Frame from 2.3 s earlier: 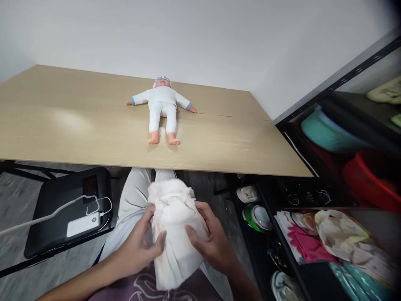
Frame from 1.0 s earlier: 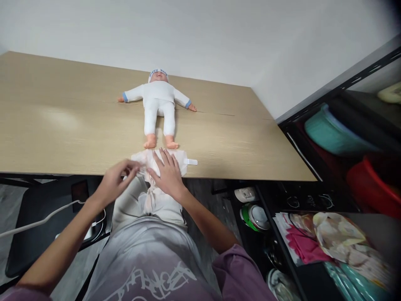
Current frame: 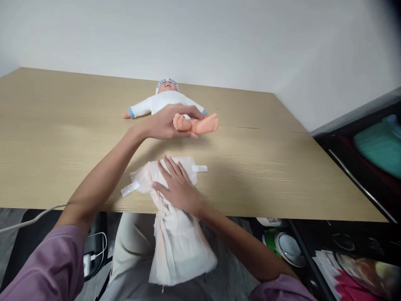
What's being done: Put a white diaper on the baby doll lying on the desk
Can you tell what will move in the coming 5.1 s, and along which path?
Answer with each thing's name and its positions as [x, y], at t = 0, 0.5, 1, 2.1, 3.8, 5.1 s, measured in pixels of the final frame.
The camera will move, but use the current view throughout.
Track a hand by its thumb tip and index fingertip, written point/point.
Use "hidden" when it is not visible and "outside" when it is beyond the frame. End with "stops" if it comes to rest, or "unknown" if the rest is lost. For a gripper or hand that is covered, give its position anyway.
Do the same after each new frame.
baby doll in white outfit: [169, 102] [159, 96] [165, 98] [162, 117] [162, 130] [162, 130]
white diaper: [175, 216] [171, 155] [172, 154] [169, 153] [167, 140] [165, 146]
left hand: [195, 139]/[202, 125] [197, 115]/[204, 100] [189, 128]/[193, 110] [143, 159]/[160, 159] unknown
right hand: [152, 185]/[156, 163] [153, 129]/[157, 120] [181, 137]/[184, 127] [196, 154]/[185, 156] [188, 127]/[190, 130] [179, 127]/[180, 129]

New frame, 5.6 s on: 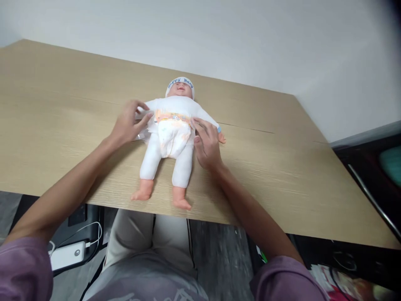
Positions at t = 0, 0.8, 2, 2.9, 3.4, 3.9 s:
white diaper: [173, 136] [166, 140] [167, 137] [174, 126] stops
left hand: [153, 116]/[149, 111] [156, 115]/[145, 123] [156, 118]/[156, 122] [169, 146]/[162, 147] [169, 143]/[158, 134] [171, 141]/[163, 141]
right hand: [195, 136]/[187, 118] [158, 124]/[160, 105] [178, 126]/[171, 124] [174, 149]/[173, 147] [177, 145]/[184, 141] [177, 141]/[180, 146]

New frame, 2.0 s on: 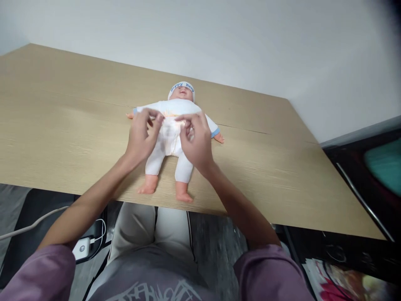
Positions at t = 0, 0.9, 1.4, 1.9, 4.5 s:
white diaper: [172, 135] [177, 126] [177, 127] [177, 129] [178, 131]
left hand: [162, 118]/[161, 122] [172, 145]/[165, 146] [172, 142]/[161, 133] [175, 139]/[167, 140] [170, 133]/[174, 133]
right hand: [181, 126]/[175, 124] [176, 148]/[176, 146] [179, 144]/[186, 140] [180, 140]/[182, 145] [184, 139]/[181, 139]

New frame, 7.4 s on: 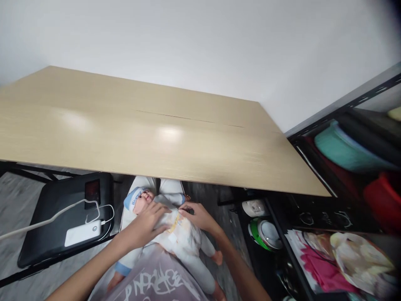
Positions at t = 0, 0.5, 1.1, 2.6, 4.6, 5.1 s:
baby doll in white outfit: [169, 226] [169, 226] [172, 227] [168, 222] [156, 233] [156, 231]
white diaper: [181, 234] [182, 235] [184, 238] [206, 256] [173, 187] [180, 207]
left hand: [168, 226]/[169, 215] [178, 235]/[177, 229] [178, 234]/[180, 224] [197, 241]/[195, 227] [187, 251]/[189, 236] [189, 250]/[188, 235]
right hand: [180, 211]/[179, 213] [181, 206]/[178, 201] [185, 211]/[172, 215] [197, 248]/[201, 251] [177, 195]/[176, 190] [178, 178]/[180, 176]

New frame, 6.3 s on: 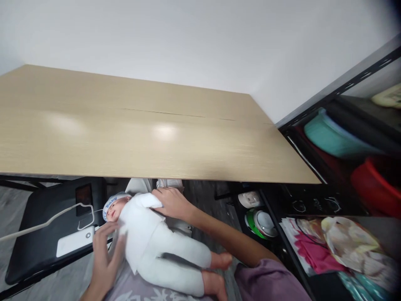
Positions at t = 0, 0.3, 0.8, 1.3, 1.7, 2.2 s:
baby doll in white outfit: [150, 241] [148, 248] [175, 210] [170, 166] [166, 139] [165, 118]
left hand: [124, 237]/[125, 229] [123, 257]/[117, 244] [136, 197]/[133, 184] [143, 153]/[134, 150] [145, 130]/[134, 127] [146, 110]/[136, 108]
right hand: [151, 208]/[155, 199] [154, 212]/[156, 204] [201, 179]/[203, 173] [194, 157]/[198, 154] [187, 135]/[192, 134] [182, 115]/[189, 114]

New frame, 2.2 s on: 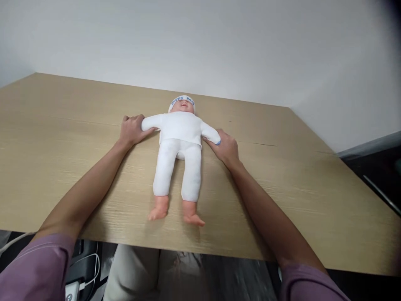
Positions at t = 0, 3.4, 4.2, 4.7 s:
baby doll in white outfit: [180, 139] [182, 129] stops
white diaper: [182, 272] [182, 272] outside [182, 283]
left hand: [157, 128]/[144, 124] outside/[150, 286] outside unknown
right hand: [204, 137]/[212, 134] outside outside/[196, 282] outside/[188, 262]

